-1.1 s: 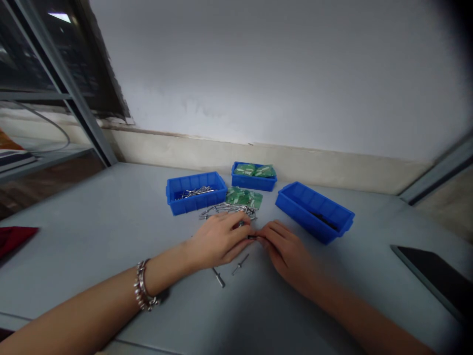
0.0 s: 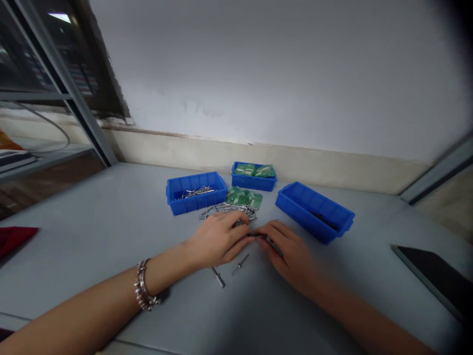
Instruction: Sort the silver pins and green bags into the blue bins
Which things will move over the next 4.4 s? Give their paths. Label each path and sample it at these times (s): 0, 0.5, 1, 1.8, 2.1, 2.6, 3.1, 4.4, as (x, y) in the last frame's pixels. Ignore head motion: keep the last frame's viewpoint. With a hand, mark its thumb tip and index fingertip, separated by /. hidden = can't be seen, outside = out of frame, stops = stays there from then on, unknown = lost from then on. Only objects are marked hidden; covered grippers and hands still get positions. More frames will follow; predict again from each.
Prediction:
black pin: (253, 235) (253, 233) (253, 234) (253, 234) (253, 234) (316, 205) hidden hidden
left hand: (252, 240)/(248, 236) (252, 239)/(252, 229) (252, 239)/(249, 235) (251, 238)/(251, 233) (252, 241)/(254, 232) (224, 216)/(228, 216) (223, 217)/(227, 219) (245, 230)/(250, 232)
right hand: (260, 238)/(253, 238) (262, 239)/(256, 245) (260, 240)/(253, 237) (259, 240)/(253, 236) (262, 238)/(254, 238) (319, 205)/(318, 209) (312, 210)/(311, 209) (263, 239)/(258, 238)

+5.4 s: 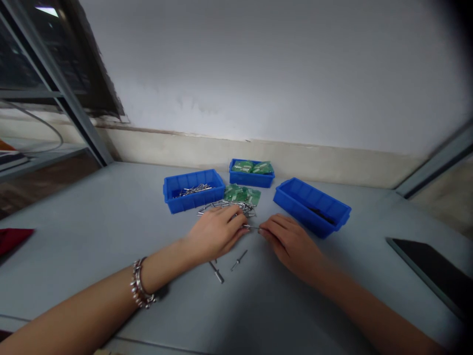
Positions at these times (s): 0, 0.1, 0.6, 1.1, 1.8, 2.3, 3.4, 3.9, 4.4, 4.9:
silver pin: (250, 227) (250, 227) (249, 228) (249, 230) (250, 228) (250, 228) (249, 231) (229, 203) (184, 172) hidden
left hand: (248, 230)/(243, 226) (247, 229)/(244, 226) (248, 230)/(241, 229) (248, 230)/(244, 230) (248, 231)/(244, 229) (247, 228)/(247, 225) (247, 228)/(246, 229) (238, 212)/(233, 213) (187, 172)/(182, 173) (187, 181)/(183, 184)
right hand: (264, 230)/(260, 237) (264, 230)/(261, 237) (261, 232)/(257, 236) (260, 236)/(255, 239) (264, 232)/(259, 236) (261, 235)/(258, 238) (260, 238)/(256, 243) (262, 234)/(255, 234) (260, 241)/(253, 240) (261, 241)/(254, 242)

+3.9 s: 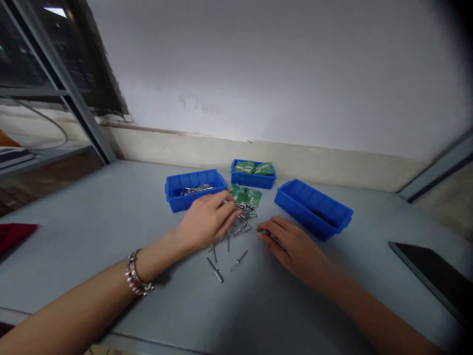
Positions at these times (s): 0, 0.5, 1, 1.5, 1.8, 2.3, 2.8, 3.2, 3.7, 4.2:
slim dark metal tool: (271, 237) (272, 245) (272, 245) (272, 246) (271, 246) (271, 244) (270, 246) (272, 238) (270, 243) (270, 236)
silver pin: (231, 203) (186, 171) hidden hidden hidden hidden hidden hidden hidden hidden
silver pin: hidden hidden hidden hidden hidden hidden (240, 230) (246, 227) (248, 234) (251, 234)
left hand: (239, 212)/(234, 213) (189, 171)/(184, 173) (189, 181)/(185, 183) (190, 184)/(185, 187) (200, 185)/(198, 181) (234, 238)/(233, 238) (226, 233)/(234, 236) (240, 228)/(247, 229) (255, 235)/(258, 239) (252, 234)/(250, 234)
right hand: (263, 235)/(256, 234) (261, 242)/(254, 240) (262, 241)/(255, 243) (262, 242)/(255, 245) (262, 241)/(256, 245) (262, 242)/(256, 246) (261, 241)/(257, 246) (259, 239)/(253, 233) (252, 246)/(249, 256) (256, 236)/(260, 249)

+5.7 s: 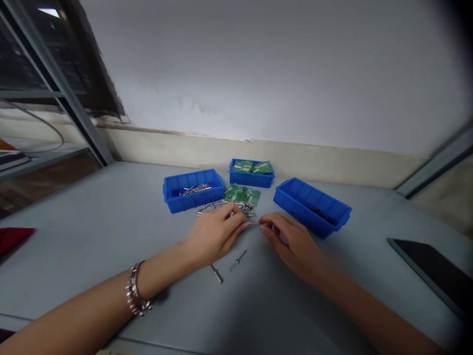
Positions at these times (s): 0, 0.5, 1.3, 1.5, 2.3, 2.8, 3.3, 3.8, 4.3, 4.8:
slim dark metal tool: (273, 230) (275, 233) (274, 230) (275, 233) (270, 240) (274, 238) (271, 239) (270, 241) stops
right hand: (262, 228)/(259, 226) (265, 227)/(261, 234) (263, 230)/(258, 227) (265, 229)/(259, 232) (260, 235)/(257, 242) (263, 235)/(259, 241) (261, 235)/(257, 238) (259, 237)/(256, 242) (260, 236)/(256, 240) (259, 239)/(256, 245)

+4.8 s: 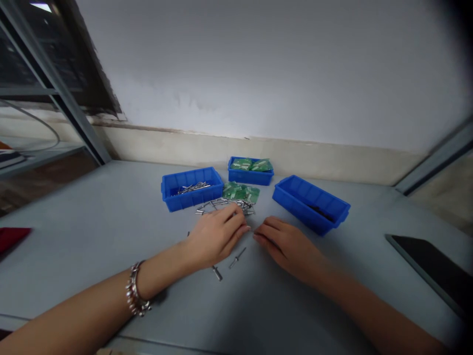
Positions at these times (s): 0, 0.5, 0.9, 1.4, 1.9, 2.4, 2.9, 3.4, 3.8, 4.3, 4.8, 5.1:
silver pin: (248, 229) (248, 228) (251, 228) (250, 228) (249, 229) (248, 226) (248, 226) (242, 220) (187, 170) hidden hidden hidden
left hand: (246, 227)/(244, 227) (247, 227)/(242, 232) (246, 227)/(241, 231) (248, 231)/(240, 233) (247, 227)/(240, 232) (248, 230)/(246, 227) (246, 228)/(243, 231) (243, 224)/(240, 225) (187, 169)/(182, 171) (190, 184)/(184, 189) (224, 219)/(223, 214) (222, 222)/(222, 221)
right hand: (258, 236)/(256, 242) (259, 234)/(256, 241) (263, 229)/(257, 234) (261, 230)/(257, 237) (259, 234)/(254, 237) (263, 228)/(261, 236) (262, 230)/(257, 235) (262, 230)/(254, 228) (260, 235)/(251, 230) (260, 237)/(250, 234) stops

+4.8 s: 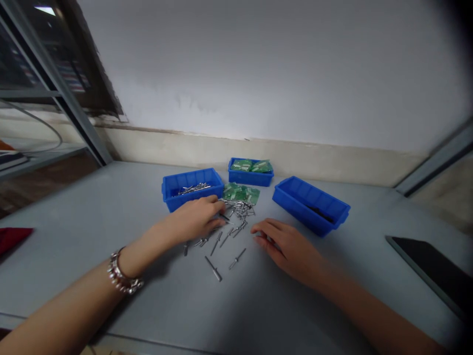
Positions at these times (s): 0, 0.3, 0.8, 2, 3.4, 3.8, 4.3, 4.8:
slim dark metal tool: (268, 239) (268, 240) (268, 241) (267, 241) (275, 230) stops
silver pin: hidden hidden (226, 216) (250, 232) (249, 220) (250, 223) (249, 223) (251, 227)
left hand: (224, 219)/(223, 215) (222, 223)/(222, 222) (223, 220)/(225, 222) (250, 229)/(252, 227) (243, 221)/(243, 220) (244, 223)/(244, 223) (243, 221)/(242, 222) (246, 228)/(240, 230)
right hand: (259, 238)/(250, 235) (258, 239)/(249, 237) (257, 240)/(250, 240) (254, 242)/(253, 249) (266, 224)/(260, 227) (265, 224)/(259, 228) (265, 224)/(258, 227) (263, 228)/(257, 231)

